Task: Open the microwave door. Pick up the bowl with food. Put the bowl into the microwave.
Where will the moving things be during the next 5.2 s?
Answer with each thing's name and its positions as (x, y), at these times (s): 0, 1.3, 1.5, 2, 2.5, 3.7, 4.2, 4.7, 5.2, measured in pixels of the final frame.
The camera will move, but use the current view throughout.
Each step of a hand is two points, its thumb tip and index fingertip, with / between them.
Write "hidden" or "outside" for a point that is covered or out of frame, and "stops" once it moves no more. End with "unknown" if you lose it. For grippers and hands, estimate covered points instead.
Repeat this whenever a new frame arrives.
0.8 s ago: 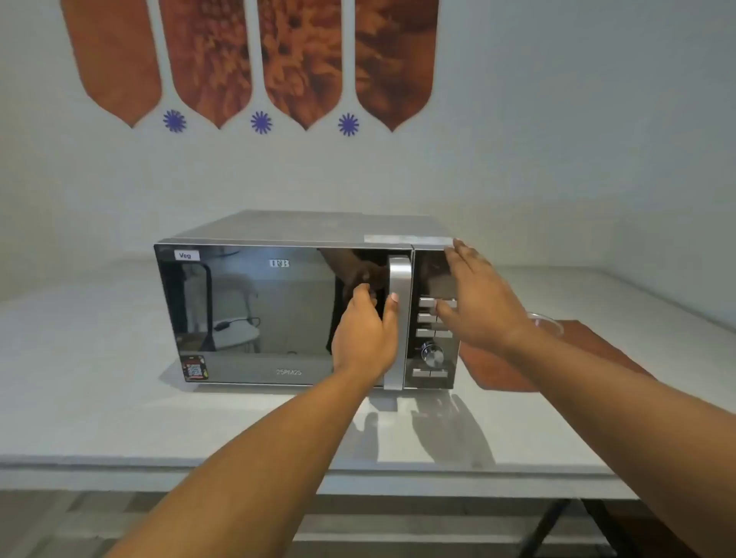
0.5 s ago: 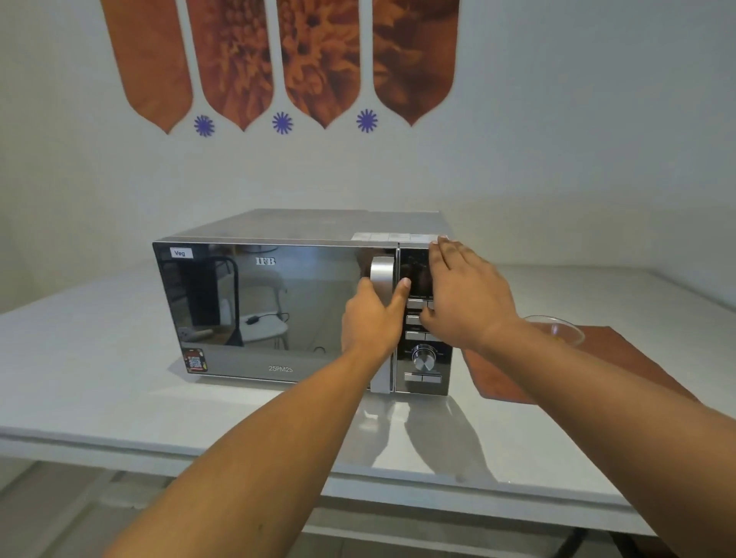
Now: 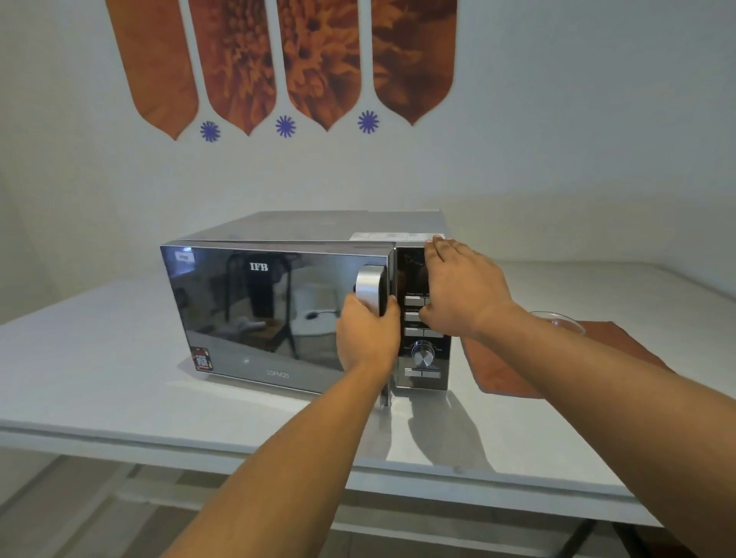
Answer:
microwave door with silver handle: (279, 322) (179, 360) (105, 407) stops
glass bowl with yellow food: (558, 324) (558, 324) (558, 324) (558, 324) (553, 331) (378, 387) (309, 306) (314, 302) (318, 301)
left hand: (392, 295)/(378, 310) outside (310, 532)/(297, 429) (508, 422)/(489, 378) (547, 405)/(529, 381) (395, 452)/(360, 360) (333, 330)/(280, 293) (323, 309)/(295, 288) (318, 300)/(295, 289)
right hand: (421, 304)/(429, 236) (403, 321)/(415, 244) (411, 353)/(419, 288) (527, 372)/(541, 343) (544, 343)/(558, 323) (408, 420)/(402, 403) (321, 325)/(322, 285) (337, 286)/(328, 290) (340, 285)/(332, 292)

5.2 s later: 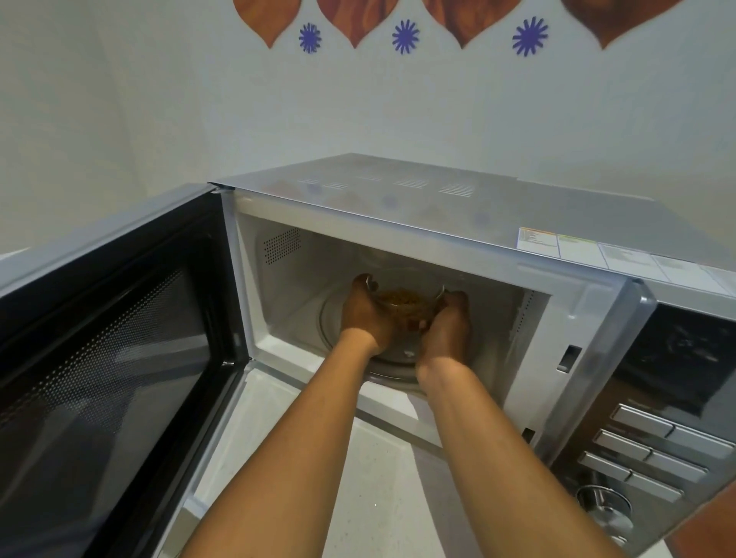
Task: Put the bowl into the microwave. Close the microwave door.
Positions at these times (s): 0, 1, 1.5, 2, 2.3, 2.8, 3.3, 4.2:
microwave door with silver handle: (115, 374) (115, 374) (115, 374) (115, 374) (115, 374) (243, 391) (358, 340) (360, 310)
left hand: (405, 306)/(375, 279) (401, 318)/(365, 277) (398, 428)/(348, 382) outside/(353, 546) unknown
right hand: (446, 294)/(431, 303) (447, 304)/(443, 298) (441, 393)/(428, 376) outside/(438, 538) outside/(437, 547) outside outside (562, 390)/(699, 281)

